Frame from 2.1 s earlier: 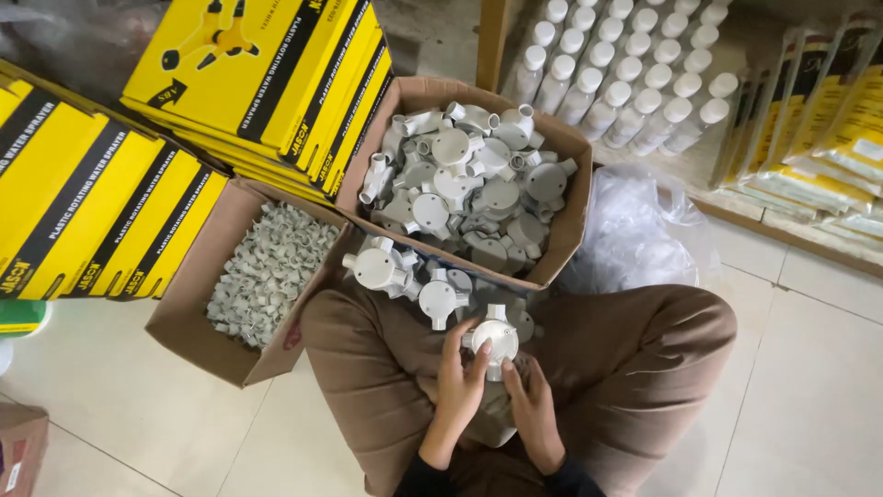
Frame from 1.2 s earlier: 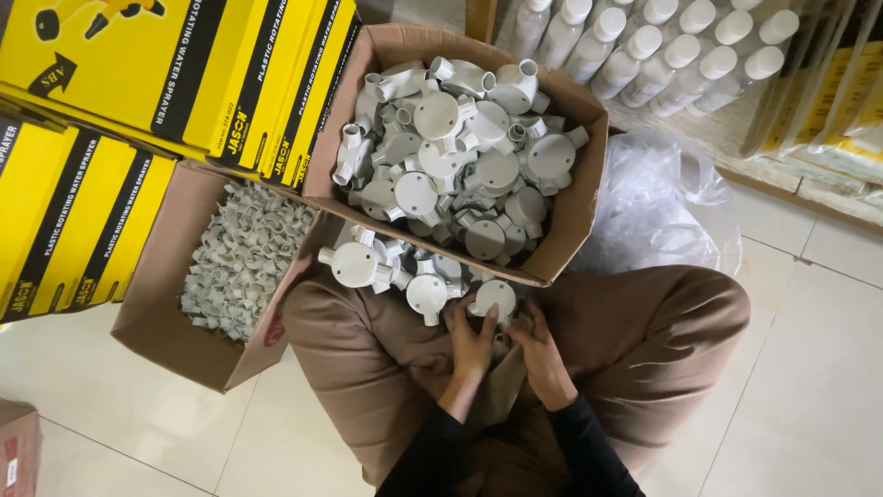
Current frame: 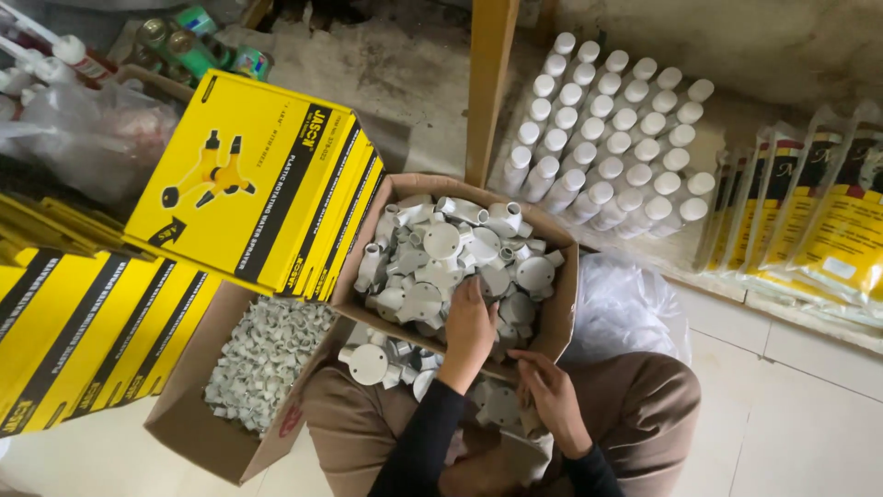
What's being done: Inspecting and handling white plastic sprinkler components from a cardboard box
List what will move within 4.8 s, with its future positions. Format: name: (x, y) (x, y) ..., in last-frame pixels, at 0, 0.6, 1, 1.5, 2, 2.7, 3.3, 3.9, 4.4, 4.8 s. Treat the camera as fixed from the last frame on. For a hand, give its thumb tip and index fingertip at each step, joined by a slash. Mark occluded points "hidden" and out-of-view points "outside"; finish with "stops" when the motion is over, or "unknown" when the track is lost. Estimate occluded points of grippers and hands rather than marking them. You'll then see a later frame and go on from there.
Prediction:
white round three-way plastic fitting: (491, 282) (500, 297) (502, 344) (486, 468) outside outside outside outside stops
beige wiping cloth: (528, 445) (529, 452) (526, 452) outside outside outside (482, 492) outside outside outside
left hand: (495, 302)/(478, 277) (489, 316)/(480, 299) (487, 364)/(477, 329) (494, 495)/(463, 451) outside/(455, 472) outside/(428, 455) outside/(430, 459) outside/(432, 454) outside/(459, 465) outside/(415, 442)
right hand: (521, 363)/(507, 355) (519, 362)/(503, 363) (555, 395)/(512, 382) outside outside outside outside/(489, 493) outside/(491, 494) outside outside

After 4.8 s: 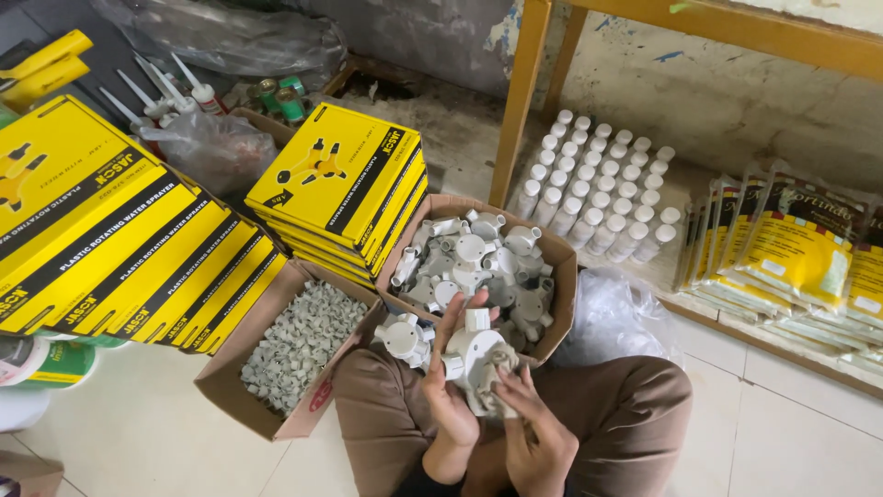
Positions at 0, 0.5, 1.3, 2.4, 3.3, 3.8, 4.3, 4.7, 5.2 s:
white round three-way plastic fitting: (483, 362) (478, 373) (493, 375) (484, 357) (500, 364) (479, 356) (491, 382) (491, 370) (490, 374)
beige wiping cloth: (497, 378) (509, 369) (520, 372) (518, 379) (547, 362) (488, 405) (515, 378) (498, 409) (500, 409)
left hand: (436, 363)/(462, 298) (435, 374)/(462, 312) (457, 366)/(486, 313) (484, 366)/(469, 338) (500, 378)/(498, 339) (474, 371)/(468, 319) (469, 376)/(500, 338) (465, 358)/(492, 319) (467, 364)/(497, 326)
right hand: (509, 401)/(499, 388) (509, 382)/(504, 364) (525, 383)/(518, 371) (522, 381)/(537, 356) (558, 364)/(560, 349) (493, 428)/(491, 422) (516, 375)/(520, 373) (481, 404)/(494, 393) (502, 407)/(492, 401)

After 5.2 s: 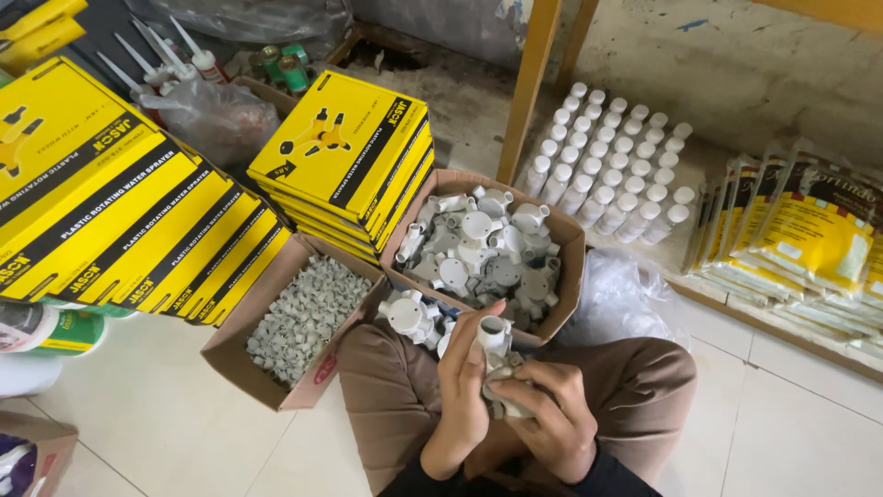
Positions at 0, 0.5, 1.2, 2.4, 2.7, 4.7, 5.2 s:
white round three-way plastic fitting: (497, 356) (508, 351) (483, 360) (482, 354) (465, 346) (518, 335) (514, 335)
beige wiping cloth: (505, 391) (522, 383) (511, 360) (530, 375) (499, 391) (551, 364) (552, 360)
left hand: (473, 346)/(505, 308) (491, 342)/(515, 302) (453, 350)/(491, 307) (477, 346)/(478, 332) (465, 336)/(470, 312) unknown
right hand: (508, 389)/(497, 382) (519, 381)/(513, 376) (496, 375)/(502, 359) (529, 360)/(530, 359) (518, 380)/(494, 384) (557, 345)/(567, 336) (553, 347)/(563, 339)

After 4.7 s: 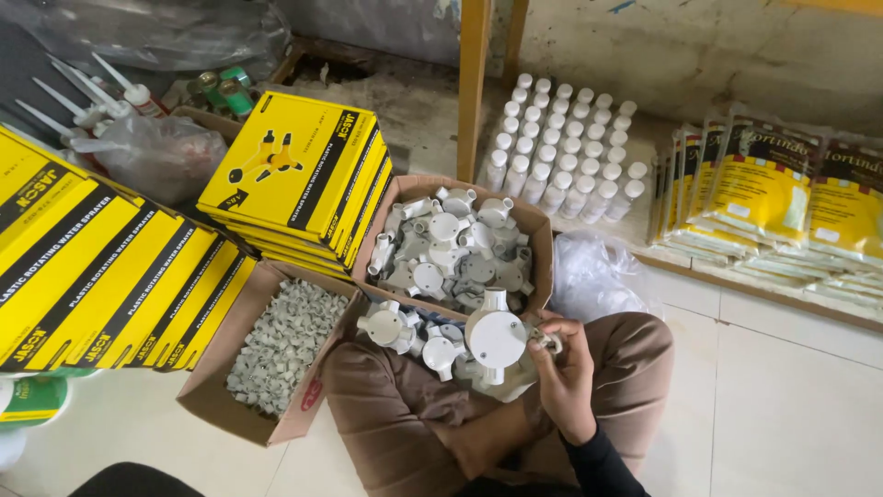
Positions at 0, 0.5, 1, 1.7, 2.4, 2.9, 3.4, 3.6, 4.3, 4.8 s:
white round three-way plastic fitting: (495, 338) (492, 339) (498, 345) (486, 376) (455, 364) (467, 354) (464, 365) (474, 377) (464, 364) (460, 358)
beige wiping cloth: (531, 362) (531, 358) (544, 349) (539, 350) (494, 353) (496, 373) (486, 397) (489, 345) (482, 400) (480, 397)
right hand: (535, 342)/(542, 332) (531, 345)/(539, 335) (538, 341)/(545, 334) (517, 347)/(526, 336) (505, 360)/(484, 365) (498, 368)/(485, 364) (498, 368)/(475, 370) (509, 340)/(483, 339) (496, 379)/(472, 382) (488, 372)/(468, 375)

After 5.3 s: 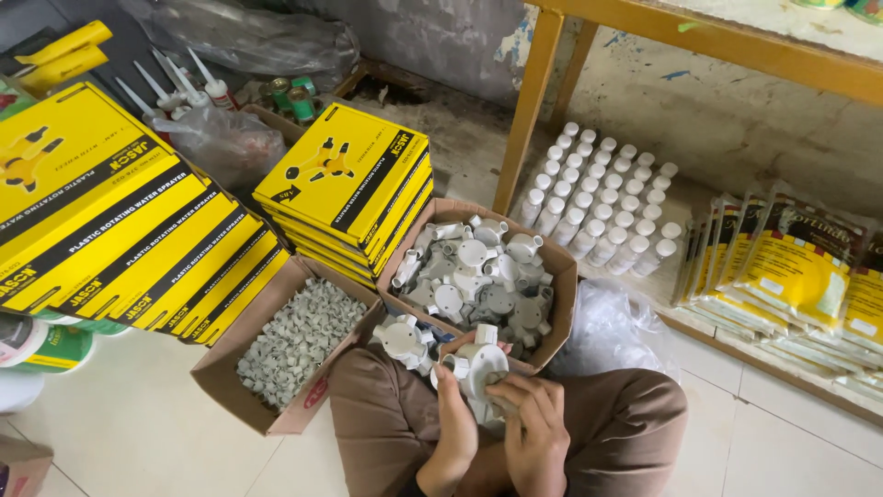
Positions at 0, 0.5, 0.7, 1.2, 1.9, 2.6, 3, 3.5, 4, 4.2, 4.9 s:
white round three-way plastic fitting: (483, 373) (496, 383) (477, 349) (477, 351) (481, 359) (461, 390) (476, 410) (471, 404) (480, 404) (477, 393) (493, 381)
beige wiping cloth: (502, 400) (527, 376) (488, 418) (503, 408) (489, 443) (483, 381) (498, 386) (498, 370) (519, 394) (502, 394) (521, 414)
left hand: (439, 367)/(487, 344) (454, 362)/(494, 343) (432, 341)/(464, 310) (481, 354)/(484, 342) (466, 363)/(477, 348) (445, 374)/(466, 340) (457, 376)/(479, 375) (452, 365)/(470, 361) (465, 370)/(478, 363) (464, 359)/(468, 368) (494, 380)/(486, 336)
right hand: (518, 394)/(493, 385) (535, 386)/(513, 371) (503, 405)/(487, 397) (515, 390)/(499, 385) (502, 387)/(490, 372) (484, 399)/(471, 375) (504, 386)/(496, 370) (487, 414)/(486, 366) (503, 400)/(507, 381) (509, 405)/(501, 377) (539, 367)/(523, 356)

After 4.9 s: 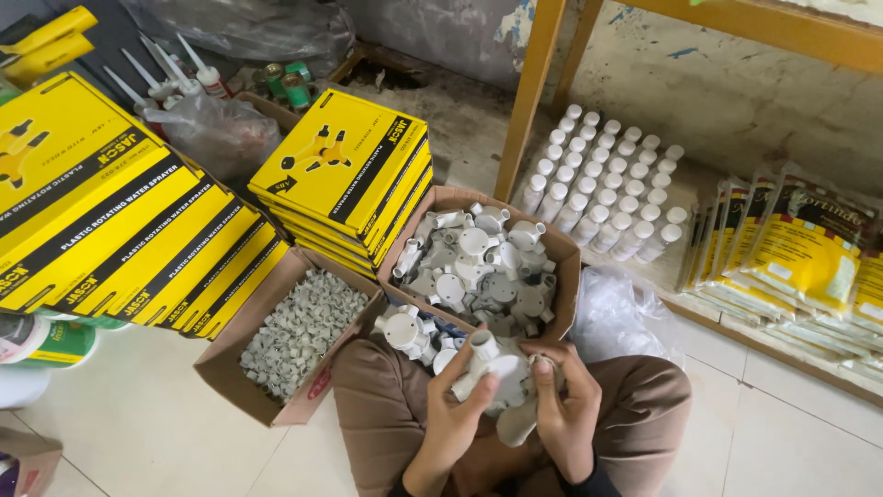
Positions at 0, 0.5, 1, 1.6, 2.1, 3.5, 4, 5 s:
white round three-way plastic fitting: (494, 374) (486, 361) (503, 377) (509, 398) (512, 386) (512, 386) (512, 386) hidden
white round plastic pipe fitting: (505, 257) (505, 257) (505, 257) (505, 257) (505, 257) (509, 255) (521, 312) (482, 406)
beige wiping cloth: (523, 407) (520, 391) (534, 448) (549, 446) (663, 486) (597, 340) (571, 345) (466, 407)
left hand: (495, 373)/(487, 328) (465, 346)/(481, 337) (488, 366)/(490, 365) (497, 399)/(491, 387) (491, 385)/(486, 372) (505, 267)/(493, 254) (487, 308)/(489, 294) (452, 373)/(486, 365)
right hand: (541, 360)/(524, 348) (546, 358)/(534, 352) (514, 397)/(511, 404) (542, 394)/(538, 391) (758, 457)/(730, 470) (706, 323)/(673, 354) (583, 344)/(590, 332) (475, 461)/(457, 440)

